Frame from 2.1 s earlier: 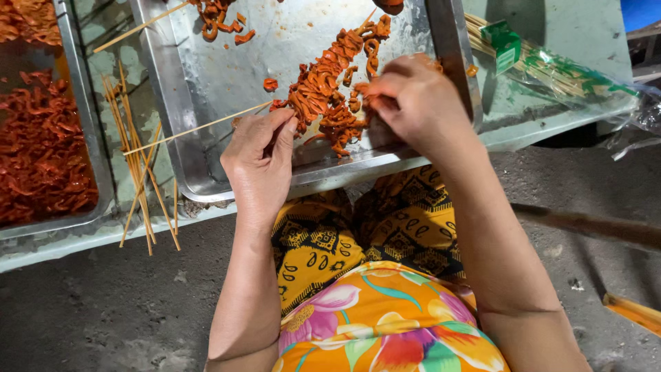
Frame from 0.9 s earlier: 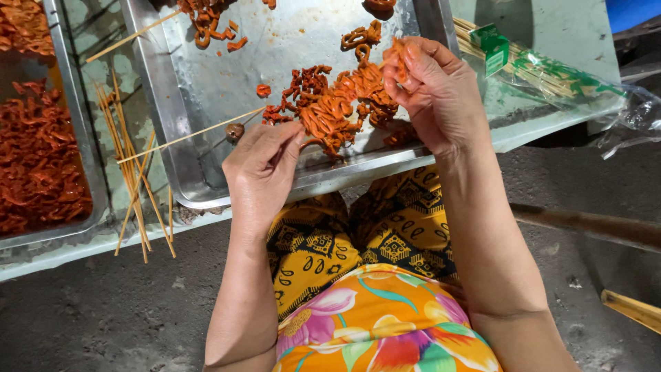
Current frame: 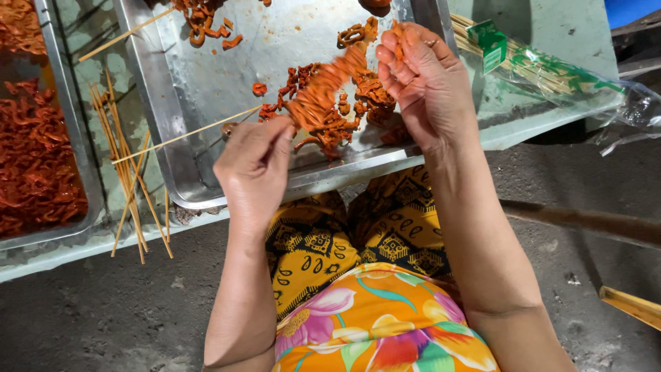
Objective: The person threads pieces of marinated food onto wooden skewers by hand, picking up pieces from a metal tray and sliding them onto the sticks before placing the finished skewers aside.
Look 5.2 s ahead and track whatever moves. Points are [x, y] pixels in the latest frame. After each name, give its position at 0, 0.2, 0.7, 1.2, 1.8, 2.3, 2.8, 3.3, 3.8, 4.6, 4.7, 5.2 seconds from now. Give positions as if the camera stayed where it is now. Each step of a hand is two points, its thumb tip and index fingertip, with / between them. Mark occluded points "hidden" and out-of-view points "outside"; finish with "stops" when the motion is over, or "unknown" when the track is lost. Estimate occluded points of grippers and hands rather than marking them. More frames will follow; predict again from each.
wooden skewer loaded with orange intestines: [324, 87] [333, 90] [333, 91] [334, 91] [330, 88] [332, 90] [326, 83] [291, 65] [297, 68] [297, 74] [297, 74] [310, 82]
orange marinated intestine piece: [399, 43] [396, 43] [392, 43] [380, 50] [362, 59] hidden hidden hidden hidden hidden hidden hidden
looped orange intestine strip: [356, 34] [356, 34] [356, 34] [356, 34] [356, 34] [356, 34] [356, 34] [356, 34] [356, 43] [392, 94] [384, 96] [396, 88]
left hand: [287, 128]/[285, 119] [289, 129]/[287, 118] [293, 131]/[287, 119] [295, 133]/[291, 119] [289, 131]/[284, 121] [291, 133]/[287, 122] [285, 131]/[281, 120] [266, 123]/[260, 114] [272, 123]/[263, 113] [269, 126]/[262, 117] [271, 125]/[262, 116] [277, 130]/[269, 120]
right hand: [414, 38]/[408, 30] [410, 41]/[405, 31] [407, 39]/[404, 31] [397, 47]/[395, 39] [394, 54]/[377, 49] [374, 77]/[362, 88] [356, 90]/[352, 74] [417, 77]/[408, 63] [364, 63]/[364, 46] [409, 67]/[407, 66] [402, 90]/[397, 69] [407, 61]/[406, 50]

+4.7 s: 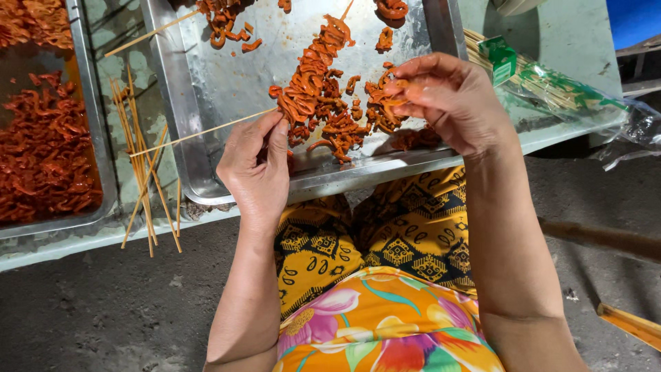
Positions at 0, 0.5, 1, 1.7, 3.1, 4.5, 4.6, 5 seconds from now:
wooden skewer loaded with orange intestines: [312, 72] [324, 80] [329, 80] [332, 95] [357, 107] [354, 103] stops
looped orange intestine strip: [401, 93] [410, 86] [402, 98] [397, 101] [420, 76] [408, 70] stops
left hand: [284, 121]/[275, 111] [289, 126]/[282, 117] [292, 123]/[288, 113] [298, 131]/[296, 122] [311, 138]/[309, 126] stops
right hand: [414, 91]/[410, 71] [420, 63]/[419, 52] [408, 74]/[406, 64] [402, 85]/[396, 72] [425, 57]/[421, 45] [416, 62]/[412, 49] [416, 64]/[411, 51] [411, 66]/[413, 50]

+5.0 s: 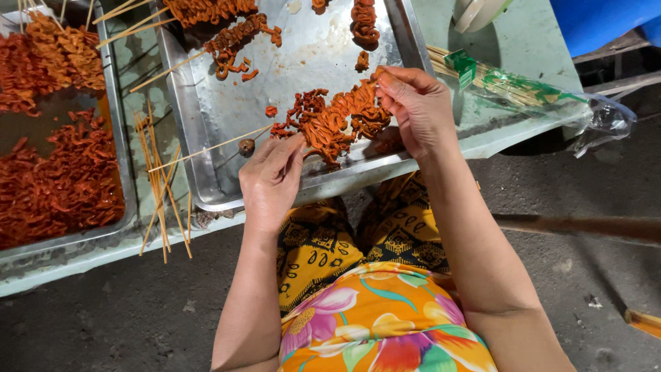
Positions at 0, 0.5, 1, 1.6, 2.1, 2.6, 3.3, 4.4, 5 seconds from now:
wooden skewer loaded with orange intestines: [341, 114] [342, 115] [335, 106] [336, 112] [337, 111] [336, 112] [338, 112] [333, 116] [311, 93]
looped orange intestine strip: [380, 80] [378, 88] [364, 69] [370, 71] [372, 72] [372, 72] [375, 83] [362, 88] hidden
left hand: [301, 146]/[299, 134] [303, 149]/[301, 136] [299, 144]/[295, 136] [300, 143]/[297, 135] [302, 145]/[298, 136] [300, 144]/[297, 136] [300, 148]/[299, 134] [300, 146]/[298, 135] [282, 138]/[274, 133]
right hand: [387, 81]/[388, 68] [384, 84]/[381, 80] [404, 66]/[403, 79] [392, 76]/[391, 65] [391, 78]/[395, 68] [391, 78]/[391, 66] [393, 80]/[393, 74] [380, 83]/[370, 78] [431, 109]/[426, 95]

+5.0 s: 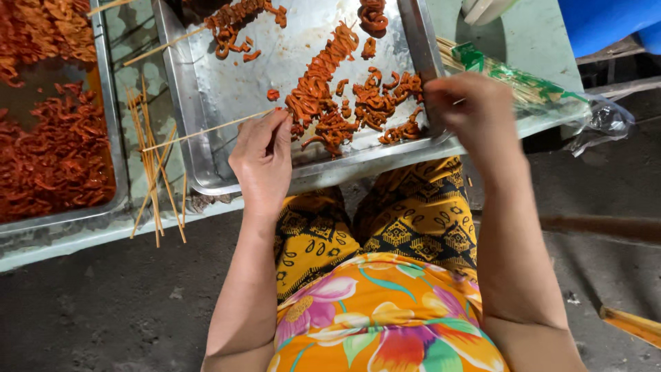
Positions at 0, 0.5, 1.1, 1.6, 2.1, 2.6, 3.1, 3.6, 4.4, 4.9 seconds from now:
wooden skewer loaded with orange intestines: [320, 74] [320, 77] [320, 81] [322, 80] [317, 74] [315, 74] [319, 77] [320, 78] [348, 100] [348, 99]
long orange intestine strip: [372, 88] [372, 88] [372, 88] [352, 90] [366, 85] [361, 86] [368, 83] [387, 88] [391, 73] [390, 73]
left hand: [287, 120]/[281, 114] [287, 121]/[281, 113] [286, 122]/[280, 114] [288, 123]/[282, 115] [285, 122]/[278, 114] [285, 121]/[278, 113] [286, 122]/[281, 114] [287, 123]/[282, 115] [306, 132]/[304, 124] [306, 132]/[302, 121]
right hand: [440, 98]/[435, 82] [396, 88]/[392, 80] [396, 69]/[397, 67] [362, 97]/[358, 85] [392, 82]/[385, 68] [388, 102]/[386, 97] [381, 72]/[385, 64] [399, 70]/[397, 72] [401, 72]/[400, 57] [400, 73]/[401, 58]

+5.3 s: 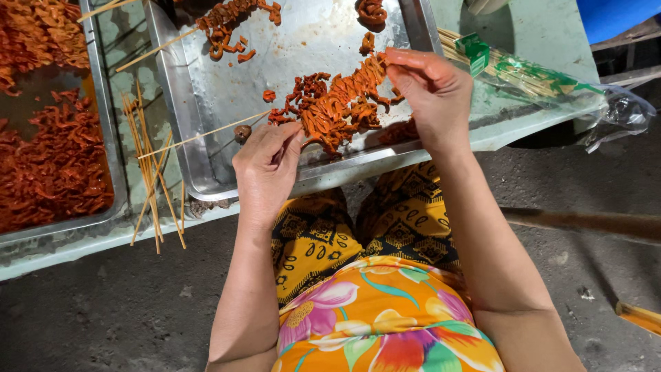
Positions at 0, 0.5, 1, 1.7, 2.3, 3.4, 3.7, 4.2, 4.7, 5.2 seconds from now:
wooden skewer loaded with orange intestines: [342, 99] [338, 90] [346, 97] [346, 98] [348, 99] [342, 94] [345, 92] [350, 87] stops
right hand: [393, 73]/[395, 55] [407, 67]/[408, 57] [404, 60]/[397, 49] [403, 61]/[400, 52] [401, 67]/[399, 59] [364, 86]/[368, 66] [334, 103]/[332, 78] [333, 103]/[329, 87] [364, 76]/[350, 68] [352, 84]/[345, 80]

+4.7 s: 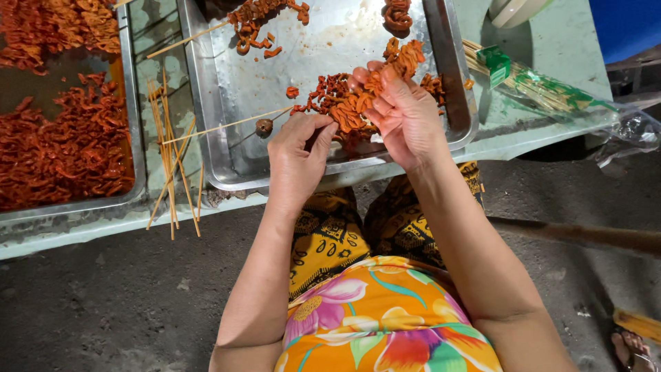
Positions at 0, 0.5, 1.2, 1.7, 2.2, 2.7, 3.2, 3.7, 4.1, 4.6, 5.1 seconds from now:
wooden skewer loaded with orange intestines: [372, 89] [375, 89] [371, 95] [368, 96] [319, 73] [328, 79] [326, 78] [326, 79] stops
small orange intestine scrap: hidden hidden hidden hidden hidden [427, 80] [415, 83] [430, 38] stops
curly orange intestine piece: hidden hidden hidden hidden [383, 84] [383, 84] [383, 84] [383, 84] [383, 84] [389, 86] [405, 77]
left hand: [334, 125]/[327, 122] [335, 127]/[329, 123] [334, 128]/[330, 121] [331, 126]/[327, 119] [297, 117]/[293, 111] [299, 119]/[294, 114] stops
right hand: [389, 75]/[375, 68] [376, 83]/[369, 79] [418, 60]/[401, 51] [396, 74]/[387, 58] [517, 74]/[517, 61] [428, 98]/[422, 95] [417, 89]/[420, 79] [404, 94]/[407, 90] [394, 97]/[398, 88] [398, 86]/[395, 78] [417, 70]/[412, 61]

